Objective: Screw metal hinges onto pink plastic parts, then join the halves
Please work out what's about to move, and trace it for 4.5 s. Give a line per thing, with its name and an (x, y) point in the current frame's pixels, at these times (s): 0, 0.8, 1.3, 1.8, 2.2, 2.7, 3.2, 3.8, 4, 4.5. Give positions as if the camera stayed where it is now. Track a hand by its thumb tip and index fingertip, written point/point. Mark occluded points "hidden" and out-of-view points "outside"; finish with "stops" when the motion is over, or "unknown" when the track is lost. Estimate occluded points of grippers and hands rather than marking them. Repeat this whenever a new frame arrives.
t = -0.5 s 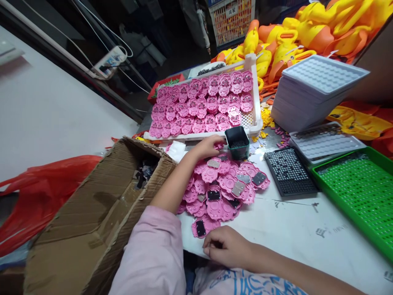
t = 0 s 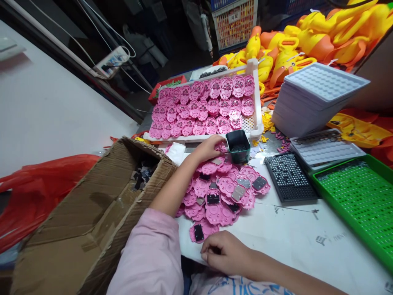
pink plastic shell half: hidden hidden (213, 158) (213, 148) (205, 144) hidden hidden hidden hidden hidden
left hand: (219, 152)/(228, 144) (217, 142)/(223, 136) (220, 166)/(218, 163) (205, 146)/(206, 150) (193, 143)/(198, 146) (208, 193)/(211, 187) (209, 166)/(207, 164) (202, 184)/(198, 175) (216, 178)/(211, 170) (228, 172)/(228, 173)

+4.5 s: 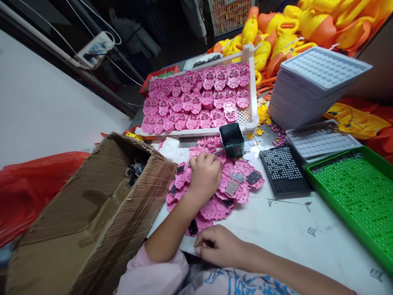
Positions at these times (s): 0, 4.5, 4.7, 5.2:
handful of small pink plastic pins: hidden outside outside (156, 277)
left hand: (220, 167)/(221, 168) outside outside (174, 269)/(179, 263)
right hand: (200, 253)/(195, 254) (216, 259)/(214, 256) (213, 260)/(212, 258) (199, 275)/(198, 272)

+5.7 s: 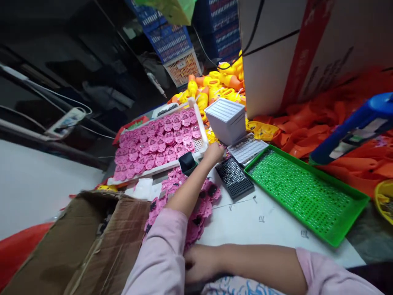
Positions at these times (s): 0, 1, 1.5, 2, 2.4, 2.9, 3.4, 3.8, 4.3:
left hand: (225, 147)/(221, 149) (224, 149)/(223, 148) (221, 142)/(223, 141) (223, 143)/(225, 140) (225, 139)/(225, 135) (228, 136)/(225, 131) (223, 142)/(222, 140) (212, 169)/(215, 171) (212, 169)/(212, 171)

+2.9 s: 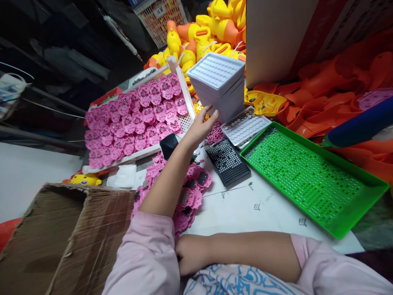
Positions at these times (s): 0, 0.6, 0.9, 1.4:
left hand: (218, 111)/(216, 105) (213, 120)/(212, 118) (201, 153)/(204, 156) (201, 153)/(201, 156)

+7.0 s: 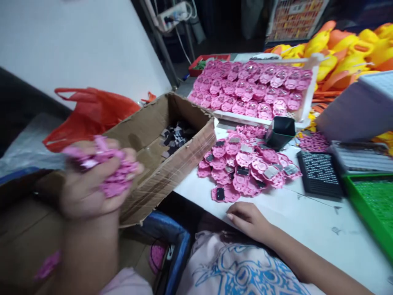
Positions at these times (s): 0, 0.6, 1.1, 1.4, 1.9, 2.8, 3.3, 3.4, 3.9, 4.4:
handful of pink plastic clips: (106, 166) (257, 128) (257, 129) (256, 130) (252, 130) stops
pink shell half with metal plate: hidden hidden hidden hidden hidden (229, 144) (229, 144) (229, 144) (231, 141) (256, 140)
left hand: (158, 157)/(136, 145) (250, 129)/(257, 129) (252, 127)/(260, 129) (255, 126)/(262, 124) (266, 118)/(266, 117) (249, 124)/(247, 125) (241, 134)/(237, 133) (242, 132)/(237, 133) (243, 149)/(237, 136) (284, 145)/(276, 115)
right hand: (229, 215)/(227, 219) (236, 216)/(228, 216) (237, 212)/(229, 213) (237, 213)/(230, 213) (237, 212)/(231, 214) (237, 212)/(231, 214) (237, 211)/(231, 214) (237, 211)/(231, 213) (237, 213)/(231, 215) (234, 216)/(228, 215)

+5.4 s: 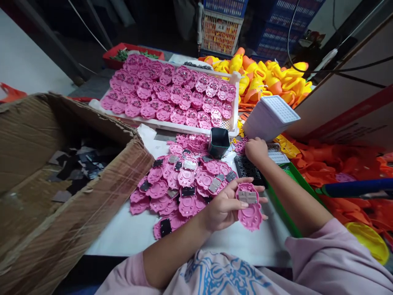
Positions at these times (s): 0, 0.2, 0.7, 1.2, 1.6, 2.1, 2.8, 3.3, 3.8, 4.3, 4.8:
pink shell half with metal plate: (249, 205) (246, 202) (224, 179) (228, 180) (232, 186) (232, 189) (240, 202) (264, 211) (264, 219) (264, 228) (242, 195)
small pink plastic pin: hidden hidden (245, 189) (242, 182) (241, 185) hidden hidden hidden hidden hidden hidden
small pink plastic clip: hidden hidden hidden hidden hidden hidden hidden hidden hidden (189, 145) (260, 165)
left hand: (248, 208)/(251, 181) (244, 204)/(248, 176) (233, 187)/(218, 155) (237, 191)/(228, 166) (242, 197)/(234, 178) (242, 197)/(241, 188) (247, 210)/(249, 205) (264, 219)/(255, 200) unknown
right hand: (241, 149)/(246, 147) (244, 146)/(247, 148) (250, 185)/(250, 189) (244, 184)/(240, 182) (242, 189)/(239, 185) (243, 190)/(236, 190) (253, 195)/(248, 196) (262, 192)/(263, 197) (190, 149)/(191, 152) (187, 150)/(189, 150) (262, 168)/(258, 161)

